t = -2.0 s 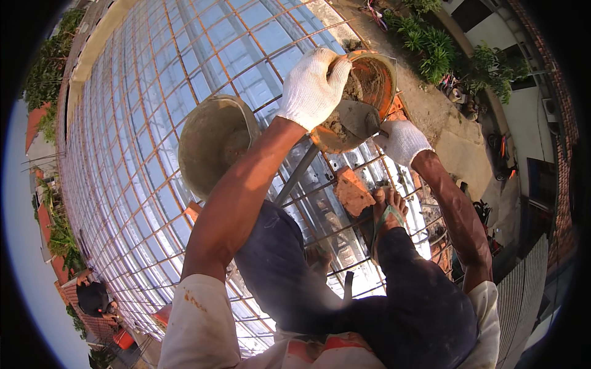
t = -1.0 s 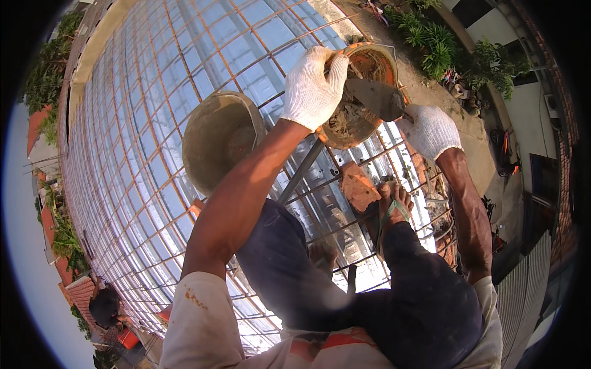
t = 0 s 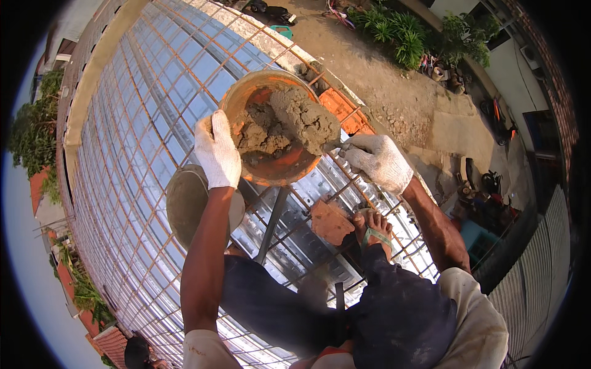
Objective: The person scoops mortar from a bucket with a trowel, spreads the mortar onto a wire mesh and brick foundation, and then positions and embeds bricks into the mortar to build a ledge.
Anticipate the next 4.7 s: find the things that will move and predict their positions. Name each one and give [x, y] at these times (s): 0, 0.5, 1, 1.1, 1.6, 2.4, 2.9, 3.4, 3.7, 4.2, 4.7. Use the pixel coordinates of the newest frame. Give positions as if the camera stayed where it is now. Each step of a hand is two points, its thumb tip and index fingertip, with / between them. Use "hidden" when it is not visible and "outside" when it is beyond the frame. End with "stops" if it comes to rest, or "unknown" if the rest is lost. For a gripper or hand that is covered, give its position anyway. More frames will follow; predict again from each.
orange mortar bucket: [270, 129] [273, 125] [273, 126] [272, 126] [272, 125] [275, 124] [274, 124] [288, 129] [285, 132] [285, 131] [281, 134]
metal trowel: [312, 124] [363, 103] [381, 103] [372, 107] [395, 149] [367, 116] [407, 137] [314, 109] [303, 146] [311, 163] [376, 143]
left hand: [220, 114]/[218, 118] [220, 111]/[218, 116] [218, 111]/[214, 117] [215, 112]/[213, 118] [218, 109]/[214, 116] [222, 104]/[217, 113] [224, 106]/[219, 114] [258, 102]/[247, 106] [255, 101]/[246, 105] [243, 106]/[238, 107] [248, 106]/[240, 107]
right hand: [349, 153]/[348, 151] [382, 122]/[384, 120] [388, 100]/[388, 108] [383, 110]/[387, 117] [413, 153]/[418, 158] [381, 120]/[389, 127] [423, 151]/[424, 151] [349, 123]/[347, 116] [334, 162]/[336, 154] [341, 198]/[345, 183] [400, 164]/[388, 177]

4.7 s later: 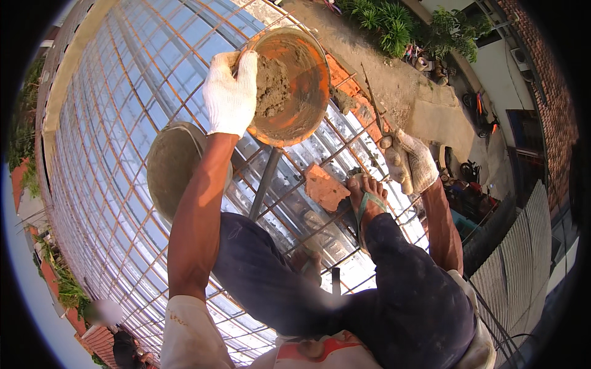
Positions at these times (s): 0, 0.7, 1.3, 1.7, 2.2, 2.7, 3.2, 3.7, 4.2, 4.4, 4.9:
orange mortar bucket: [283, 86] [273, 82] [276, 83] [276, 83] [266, 85] [280, 80] [284, 86] [289, 85] [296, 89] [292, 90] [286, 93]
metal trowel: [374, 106] [365, 111] [390, 80] [388, 104] [369, 100] [409, 86] [301, 84] [286, 116] [379, 152] [390, 150] [421, 138]
left hand: [252, 53]/[241, 57] [230, 55]/[222, 63] [239, 54]/[228, 60] [235, 58]/[226, 63] [212, 67]/[203, 76] [243, 53]/[230, 59] [253, 56]/[241, 60] [255, 54]/[244, 58] [263, 55]/[250, 58] [262, 56]/[249, 58] [251, 66]/[241, 66]
right hand: [398, 128]/[386, 141] [385, 127]/[395, 127] [418, 99]/[424, 93] [414, 108]/[416, 101] [393, 101]/[395, 98] [419, 102]/[419, 97] [336, 100]/[333, 93] [315, 139]/[318, 131] [397, 194]/[388, 204] [416, 181]/[399, 187] [439, 152]/[444, 152]

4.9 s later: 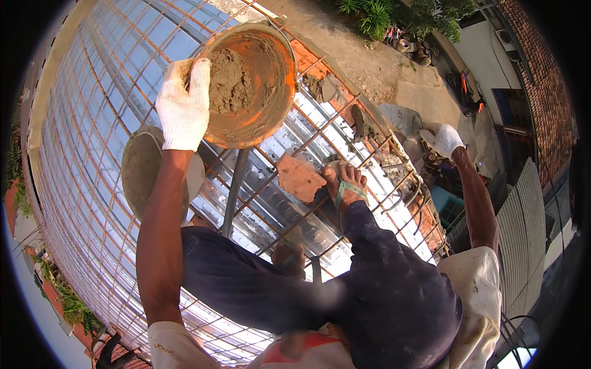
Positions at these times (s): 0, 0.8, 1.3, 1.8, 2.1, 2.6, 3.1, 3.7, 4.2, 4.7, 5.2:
orange mortar bucket: [245, 85] [220, 87] [219, 90] [225, 91] [222, 88] [218, 86] [237, 76] [233, 87] [251, 85] [256, 89] [247, 92]
metal trowel: [402, 119] [379, 104] [363, 92] [375, 111] [339, 89] [372, 128] [377, 89] [228, 61] [262, 70] [278, 62] [259, 85]
left hand: [205, 61]/[197, 63] [160, 73]/[153, 83] [161, 71]/[154, 82] [165, 70]/[157, 80] [164, 71]/[156, 80] [163, 68]/[152, 78] [197, 48]/[183, 55] [196, 57]/[193, 57] [227, 46]/[222, 44] [231, 54]/[225, 49] [215, 56]/[212, 53]
right hand: [422, 133]/[427, 133] [395, 108]/[398, 103] [377, 96]/[383, 92] [387, 113]/[390, 110] [368, 88]/[371, 86] [396, 122]/[400, 119] [387, 115]/[386, 102] [269, 67]/[262, 61] [301, 80]/[297, 74] [310, 84]/[308, 77] [299, 101]/[296, 93]

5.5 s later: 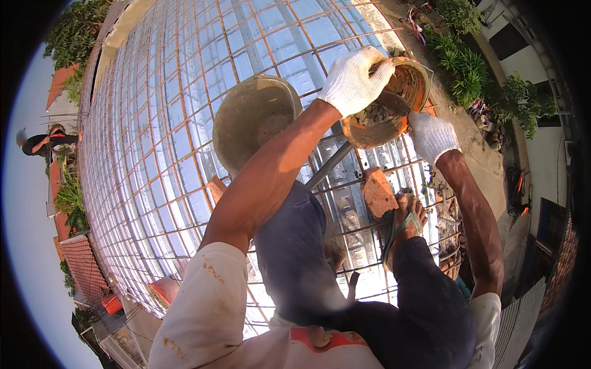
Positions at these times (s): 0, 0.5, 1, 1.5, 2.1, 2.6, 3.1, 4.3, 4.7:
orange mortar bucket: [386, 103] [384, 107] [371, 87] [328, 63] [335, 63] [349, 78] stops
metal trowel: [393, 104] [385, 118] [358, 101] [392, 129] [472, 230] [468, 234] [479, 235] [465, 237] [461, 223]
left hand: [390, 69]/[382, 63] [385, 76]/[382, 69] [357, 42]/[345, 42] [303, 51]/[284, 43] [313, 37]/[282, 12] [419, 127]/[421, 114] [458, 202]/[447, 212] [439, 221]/[440, 226] [438, 215]/[439, 223]
right hand: [416, 128]/[416, 122] [397, 136]/[401, 134] [368, 134]/[369, 138] [396, 178]/[399, 167] [452, 276]/[450, 273] [457, 273]/[455, 275] [469, 266]/[470, 265] [473, 262]/[474, 258] [466, 244]/[465, 241]

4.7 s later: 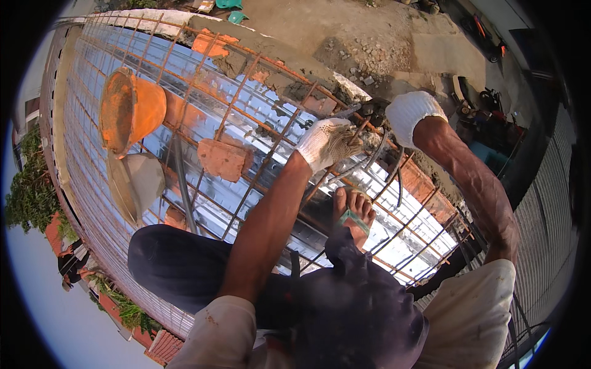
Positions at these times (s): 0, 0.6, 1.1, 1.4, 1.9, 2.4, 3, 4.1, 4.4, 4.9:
orange mortar bucket: [132, 111] [132, 111] [132, 111] [132, 111] [132, 111] [132, 111] [132, 111] [132, 111] [132, 111] [149, 94]
metal trowel: [374, 108] [375, 118] [381, 120] [389, 123] [389, 120] [386, 120] [409, 89] hidden hidden [271, 112]
left hand: [337, 119]/[349, 126] [343, 117]/[354, 123] [347, 120]/[355, 125] [344, 120]/[353, 125] [341, 120]/[354, 127] [342, 119]/[351, 125] [325, 149]/[316, 139] [109, 191]/[108, 198] [117, 124]/[117, 129] [116, 115]/[116, 115]
right hand: [402, 128]/[402, 124] [409, 149]/[410, 146] [414, 157]/[413, 147] [422, 165]/[423, 156] [422, 135]/[422, 133] [421, 135]/[421, 133] [405, 157]/[406, 149] [300, 154]/[300, 143] [294, 159]/[297, 153] [298, 170]/[297, 158]

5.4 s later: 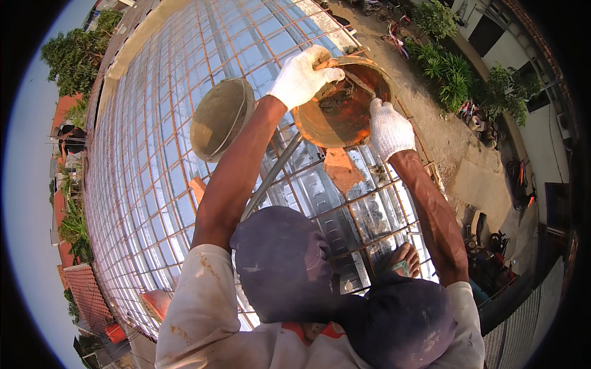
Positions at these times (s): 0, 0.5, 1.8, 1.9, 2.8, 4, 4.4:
orange mortar bucket: [342, 101] [343, 100] [359, 105] [358, 103] [343, 102] [208, 113] [218, 118]
metal trowel: [360, 85] [358, 95] [349, 133] [367, 135] [448, 213] hidden hidden
left hand: [340, 74]/[325, 62] [341, 69]/[328, 59] [322, 86]/[308, 84] [315, 82]/[301, 78] [287, 74]/[279, 67] [173, 128]/[178, 129] [178, 142]/[173, 148]
right hand: [378, 123]/[379, 113] [379, 137]/[379, 130] [368, 176]/[358, 172] [381, 182]/[372, 178] [453, 243]/[457, 240] [428, 196]/[427, 190] [394, 211]/[394, 206]

